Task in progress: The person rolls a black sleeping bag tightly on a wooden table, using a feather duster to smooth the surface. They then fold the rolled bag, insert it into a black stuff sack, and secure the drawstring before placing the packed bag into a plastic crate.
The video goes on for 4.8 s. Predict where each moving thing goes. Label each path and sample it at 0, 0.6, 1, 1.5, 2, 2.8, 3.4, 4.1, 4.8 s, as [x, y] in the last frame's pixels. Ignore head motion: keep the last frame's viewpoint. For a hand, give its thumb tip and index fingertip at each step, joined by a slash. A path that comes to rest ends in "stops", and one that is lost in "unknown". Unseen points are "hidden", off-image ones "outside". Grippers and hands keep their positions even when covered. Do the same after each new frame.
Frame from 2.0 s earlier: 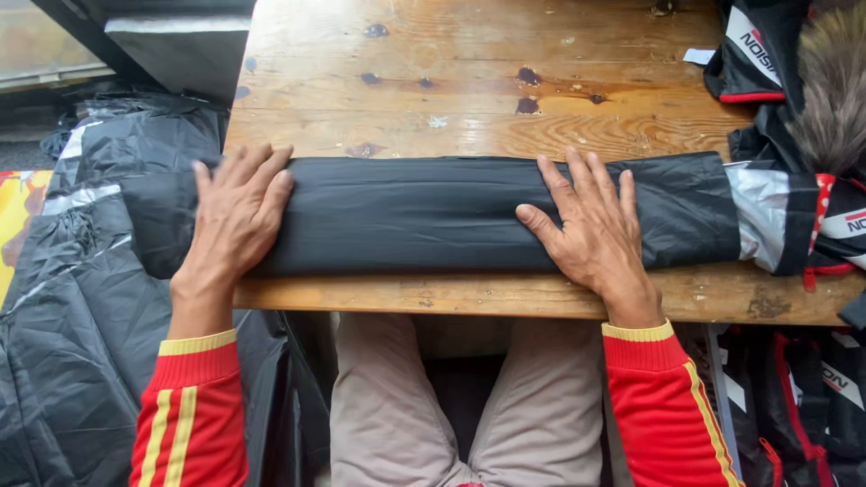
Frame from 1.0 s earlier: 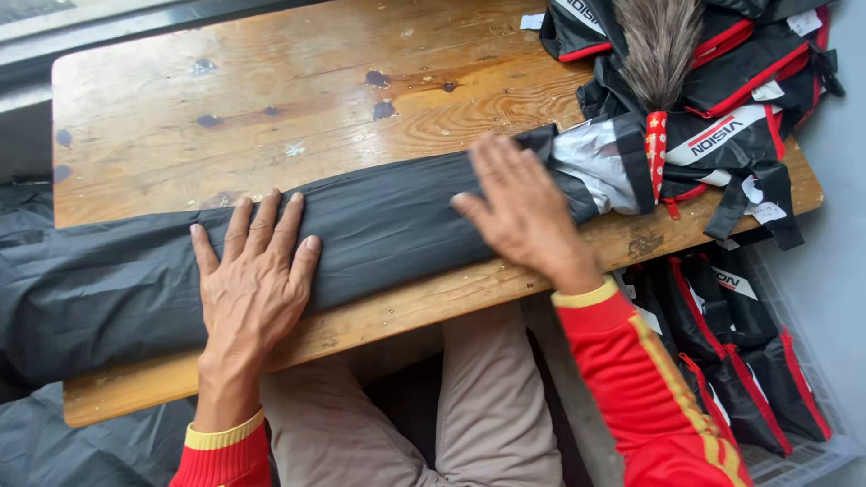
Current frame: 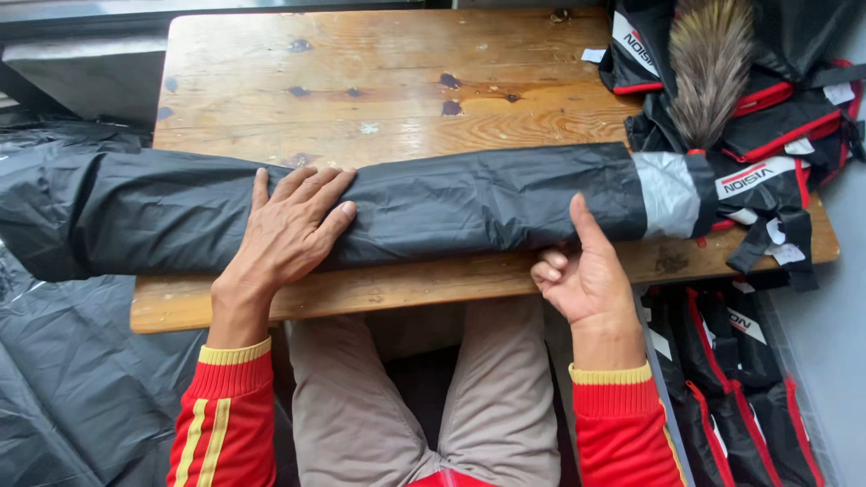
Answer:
black fabric sleeping bag with silver band: [392, 212] [404, 210] [285, 188] [288, 180] [290, 190] [455, 225] [340, 155] [324, 154] [348, 167]
left hand: [353, 207]/[351, 175] [493, 231]/[490, 198] [466, 246]/[427, 193] [430, 226]/[415, 210] [245, 184]/[227, 137] [460, 233]/[461, 202] [435, 279]/[445, 247] [253, 170]/[257, 145] [300, 226]/[277, 183]
right hand: [578, 196]/[562, 224] [555, 208]/[567, 194] [362, 243]/[360, 184] [376, 241]/[373, 191] [387, 231]/[378, 186] [758, 57]/[779, 34] [221, 215]/[230, 135] [350, 256]/[312, 243] [388, 325]/[348, 242]

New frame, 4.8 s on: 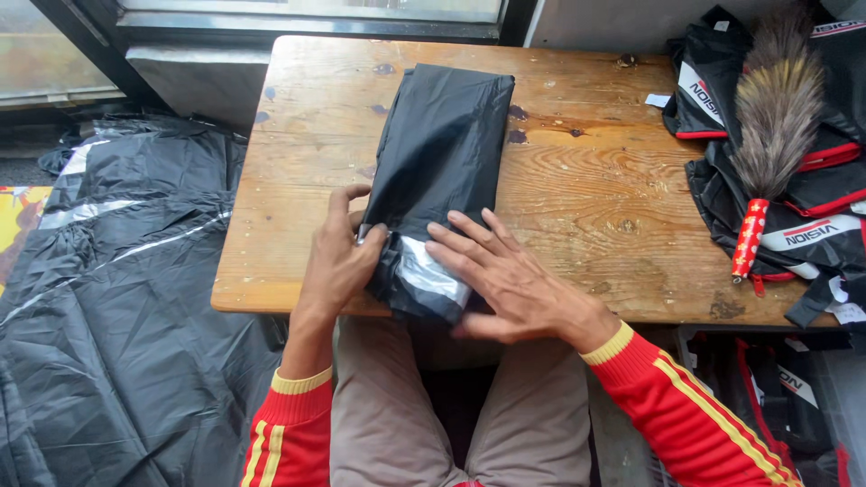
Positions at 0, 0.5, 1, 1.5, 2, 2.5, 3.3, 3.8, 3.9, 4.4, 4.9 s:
black fabric sleeping bag with silver band: [436, 183] [448, 214] [458, 224] [455, 205] [451, 193] [461, 200] [481, 231] [458, 216] [455, 219] [451, 197] [430, 238]
left hand: [383, 231]/[367, 189] [418, 200]/[422, 167] [446, 230]/[466, 233] [446, 318]/[417, 186] [465, 245]/[453, 251] [459, 236]/[460, 232] [453, 227]/[459, 202] [440, 201]/[432, 204] [438, 203]/[402, 168] [416, 198]/[362, 180] [461, 276]/[427, 228]
right hand: [453, 334]/[427, 251] [480, 301]/[450, 290] [488, 311]/[470, 293] [478, 246]/[486, 251] [477, 291]/[486, 268] [490, 267]/[452, 258] [509, 252]/[491, 196] [490, 285]/[467, 209] [494, 284]/[461, 211] [475, 228]/[453, 184] [477, 292]/[464, 226]

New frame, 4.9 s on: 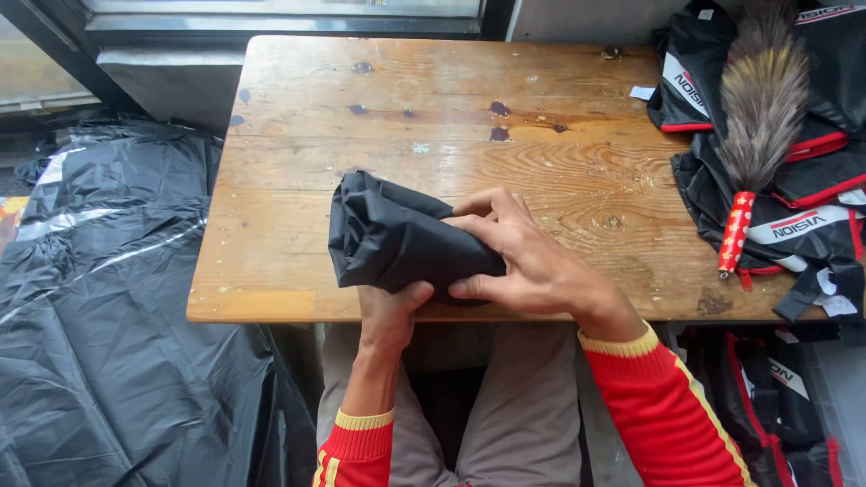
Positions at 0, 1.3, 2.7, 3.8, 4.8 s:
black fabric sleeping bag with silver band: [406, 241] [629, 216] [733, 276] [479, 394] [498, 392]
black pouch with red zipper: hidden hidden outside [457, 192] [441, 193]
left hand: [440, 279]/[405, 229] [650, 306]/[601, 205] outside [405, 236]/[435, 217] [444, 338]/[456, 324]
right hand: [453, 296]/[439, 228] [702, 222]/[660, 253] [762, 302]/[739, 269] [505, 375]/[478, 363] [505, 326]/[487, 268]

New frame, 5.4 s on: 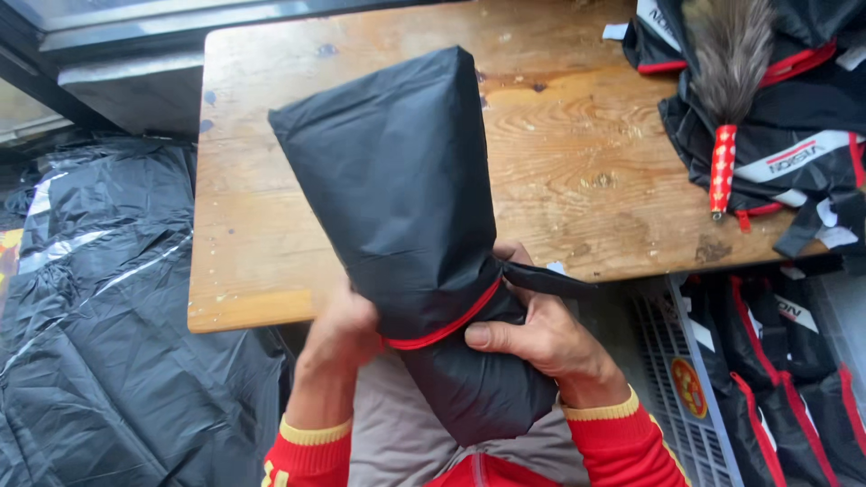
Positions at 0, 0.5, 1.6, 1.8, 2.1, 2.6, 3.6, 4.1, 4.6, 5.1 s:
black fabric sleeping bag with silver band: [480, 379] [440, 291] hidden hidden hidden hidden [425, 205] [437, 165] [427, 173] [401, 164]
black pouch with red zipper: [399, 189] [336, 222] [430, 210] [446, 187] [448, 183] [441, 175] [419, 216] [423, 202] [423, 201] [399, 202]
left hand: [387, 314]/[384, 231] [379, 254]/[389, 239] [434, 266]/[391, 209] [396, 251]/[402, 227] [411, 241]/[408, 240] [465, 266]/[391, 202] [430, 255]/[401, 197] [418, 239]/[404, 187] [422, 241]/[383, 185] [402, 244]/[370, 204]
right hand: [465, 334]/[472, 250] [481, 364]/[494, 246] [434, 236]/[433, 208] [446, 274]/[467, 177] [461, 252]/[476, 200] [481, 200]/[482, 189] [429, 250]/[420, 243] [414, 274]/[386, 262] [393, 250]/[394, 242] [399, 218]/[400, 216]

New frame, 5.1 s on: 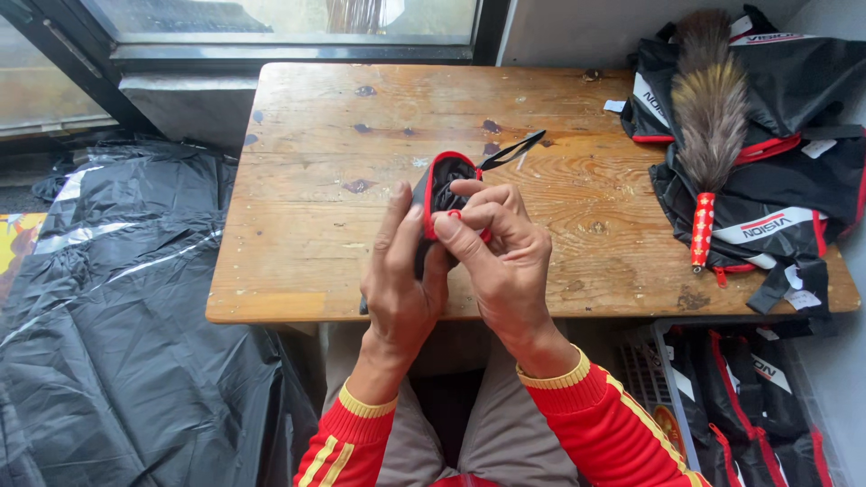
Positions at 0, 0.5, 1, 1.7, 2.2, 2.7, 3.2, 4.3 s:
black fabric sleeping bag with silver band: [451, 180] [437, 192] [424, 204] [426, 207] hidden hidden hidden hidden
black pouch with red zipper: [444, 210] [441, 223] [411, 238] [415, 244] [420, 244] [438, 235] [433, 236] [462, 272]
left hand: [441, 244]/[420, 208] [420, 254]/[410, 234] [361, 260]/[355, 243] [426, 276]/[390, 231] [407, 257]/[398, 231] [429, 270]/[425, 236] [434, 263]/[421, 236] [456, 248]/[466, 206]
right hand: [442, 222]/[442, 222] [450, 194]/[456, 207] [417, 281]/[423, 239] [419, 264]/[409, 241] [417, 273]/[409, 227] [413, 265]/[430, 259] [444, 204]/[459, 207] [462, 230]/[483, 185]

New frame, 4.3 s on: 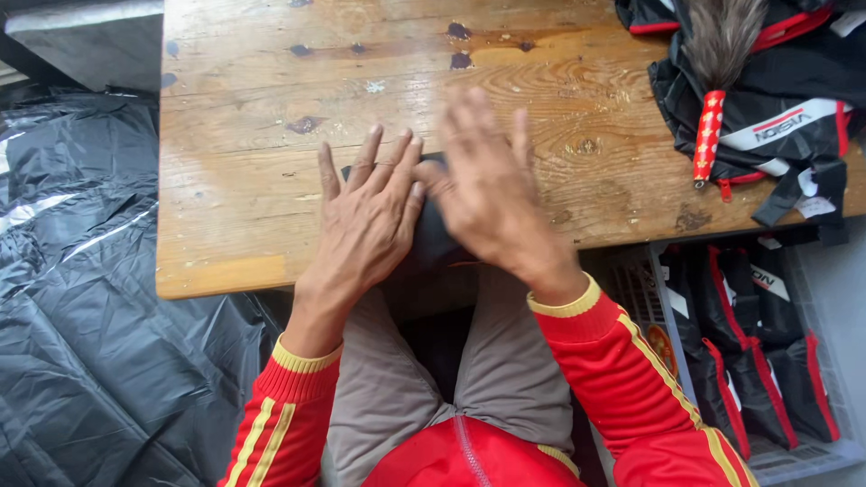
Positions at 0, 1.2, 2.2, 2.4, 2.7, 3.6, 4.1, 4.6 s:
black pouch with red zipper: [426, 223] [561, 233] outside outside outside [751, 413] [761, 398] [718, 414]
left hand: [417, 196]/[423, 143] [519, 255]/[486, 182] [762, 396]/[761, 336] [832, 478]/[855, 369] [830, 465]/[858, 417] [709, 388]/[727, 375] [707, 363]/[703, 358] [734, 381]/[760, 367]
right hand: [419, 174]/[441, 113] [596, 265]/[636, 196] outside outside outside [749, 434]/[775, 416] [768, 416]/[807, 395] [691, 390]/[708, 370]

